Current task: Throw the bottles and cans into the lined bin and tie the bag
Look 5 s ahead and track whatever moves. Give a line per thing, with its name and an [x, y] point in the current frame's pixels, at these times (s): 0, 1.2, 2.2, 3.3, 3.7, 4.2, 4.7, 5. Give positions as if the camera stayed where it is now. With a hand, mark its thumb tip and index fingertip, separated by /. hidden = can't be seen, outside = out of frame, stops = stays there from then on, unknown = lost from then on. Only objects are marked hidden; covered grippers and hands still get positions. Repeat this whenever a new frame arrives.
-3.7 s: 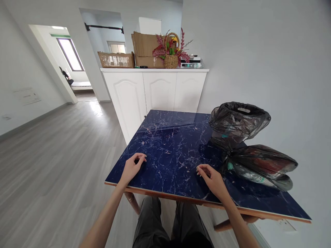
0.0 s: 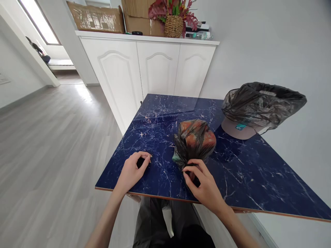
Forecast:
black plastic bag: [194, 143] [203, 142] [201, 147] [199, 146] [196, 154] [197, 163] [197, 166] [200, 166]
left hand: [150, 157]/[151, 158] [183, 163]/[183, 154] [169, 154]/[170, 148] [155, 150]/[157, 144] [136, 152]/[141, 151] [141, 168]/[130, 155] [162, 171]/[173, 168] [163, 162]/[175, 158]
right hand: [187, 174]/[183, 173] [197, 171]/[194, 162] [205, 166]/[202, 164] [205, 169]/[207, 168] [211, 199]/[208, 195] [227, 223]/[229, 226] [234, 222]/[232, 223] [233, 214]/[225, 212]

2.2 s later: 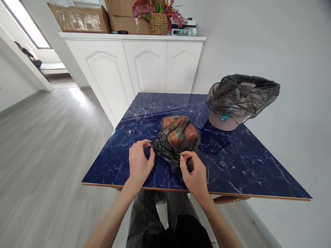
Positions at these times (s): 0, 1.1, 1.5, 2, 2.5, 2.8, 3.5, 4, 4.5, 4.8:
black plastic bag: [177, 140] [175, 139] [173, 147] [168, 154] [169, 156] [170, 156] [165, 158] [163, 158] [161, 159] [158, 157]
left hand: [151, 148]/[151, 143] [134, 145]/[138, 141] [114, 148]/[124, 148] [119, 163]/[105, 150] [138, 164]/[150, 161] [135, 154]/[149, 150] [114, 132]/[123, 120] [121, 137]/[96, 109] [144, 178]/[150, 177] [143, 188]/[151, 186]
right hand: [182, 158]/[180, 156] [182, 160]/[184, 159] [188, 188]/[184, 184] [194, 206]/[194, 208] [197, 204]/[194, 205] [200, 198]/[190, 195] [212, 196]/[199, 209] [217, 191]/[208, 193] [209, 166]/[212, 154] [205, 161]/[207, 154]

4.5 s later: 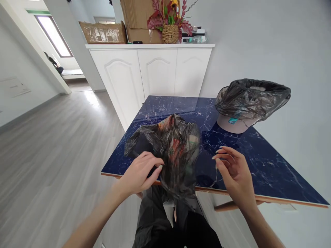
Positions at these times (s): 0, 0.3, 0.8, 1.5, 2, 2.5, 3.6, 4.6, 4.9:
black plastic bag: [173, 152] [170, 150] [174, 149] [160, 157] [160, 157] [160, 157] [160, 157] [166, 148] [167, 146]
clear bottle with teal cap: hidden hidden [156, 145] [152, 145] [110, 143] hidden [136, 111] stops
left hand: [159, 166]/[163, 166] [157, 175]/[164, 175] [155, 149]/[160, 141] [152, 148]/[152, 143] [106, 134]/[103, 127] unknown
right hand: [218, 160]/[220, 149] [214, 157]/[215, 152] [214, 158]/[214, 153] [213, 158]/[212, 154] stops

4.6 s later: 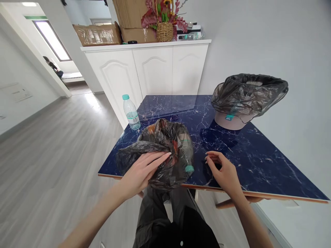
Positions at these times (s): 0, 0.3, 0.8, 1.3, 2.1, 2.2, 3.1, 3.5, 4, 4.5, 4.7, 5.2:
black plastic bag: [160, 149] [161, 146] [164, 146] [166, 145] [177, 148] [178, 157] [168, 153] [168, 154] [175, 152] [178, 150] [172, 158] [169, 156]
clear bottle with teal cap: [186, 151] [186, 151] [190, 156] [193, 162] [196, 154] [191, 145] [120, 116] [121, 118] [126, 115] stops
orange soda can: [171, 153] [171, 153] [171, 153] [171, 153] [171, 153] [171, 153] [171, 153] [171, 153] [174, 153] [177, 155] [162, 138] [108, 134]
left hand: [155, 167]/[170, 155] [171, 167]/[181, 147] [195, 170]/[200, 156] [196, 171]/[202, 154] [197, 159]/[205, 155] [194, 154]/[198, 144] [120, 103]/[115, 104] [124, 109]/[114, 106] [166, 167]/[182, 166] [174, 161]/[188, 153] [159, 148]/[159, 126] [113, 134]/[102, 130]
right hand: [207, 157]/[207, 155] [208, 157]/[207, 154] [211, 157]/[207, 153] [206, 166]/[206, 149] [213, 160]/[215, 149] stops

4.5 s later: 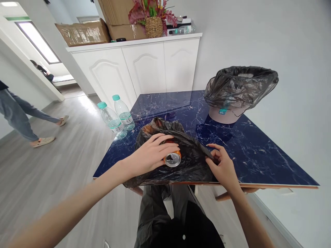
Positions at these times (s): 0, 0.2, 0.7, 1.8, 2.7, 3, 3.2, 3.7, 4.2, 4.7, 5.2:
black plastic bag: [173, 148] [167, 157] [164, 155] [164, 154] [164, 150] [170, 152] [170, 151] [172, 141] [174, 144] [185, 150] [184, 176]
orange soda can: [171, 154] [154, 138] [101, 137] [111, 136] [114, 137] stops
orange soda can: [148, 129] [148, 129] [148, 129] [148, 129] [148, 129] [150, 129] [151, 129] [154, 129] [156, 129] [178, 159] [139, 97]
left hand: [168, 160]/[181, 151] [149, 149]/[149, 126] [105, 137]/[93, 134] [120, 139]/[101, 128] [172, 179]/[180, 164] [156, 147]/[159, 148] [146, 137]/[146, 138] [152, 127]/[150, 125] [161, 132]/[159, 125] [185, 170]/[172, 152] [142, 107]/[129, 86]
right hand: [206, 157]/[207, 146] [206, 157]/[207, 147] [206, 157]/[207, 147] [205, 157]/[207, 147] [206, 156]/[208, 146] [208, 155]/[209, 145] [209, 154]/[211, 145] [208, 151]/[211, 143] [204, 154]/[206, 143] [206, 151]/[207, 146] [213, 152]/[215, 146]

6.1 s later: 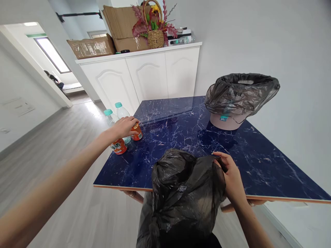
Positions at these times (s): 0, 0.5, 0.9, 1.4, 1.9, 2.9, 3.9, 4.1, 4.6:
black plastic bag: [185, 193] [185, 194] [184, 194] [198, 169] [185, 162] [190, 174] [183, 168] [183, 168] [184, 159]
left hand: [138, 132]/[139, 124] [151, 136]/[150, 134] [175, 166]/[163, 169] [155, 143]/[154, 144] [148, 146]/[148, 145] [158, 168]/[162, 152] [153, 164]/[157, 148] [149, 169]/[156, 154] [147, 177]/[147, 161]
right hand: [213, 158]/[213, 155] [213, 159]/[213, 155] [219, 156]/[217, 153] [238, 128]/[241, 114] [196, 206]/[175, 180] [160, 167]/[163, 151] [193, 209]/[176, 183] [225, 207]/[197, 181] [227, 160]/[222, 142]

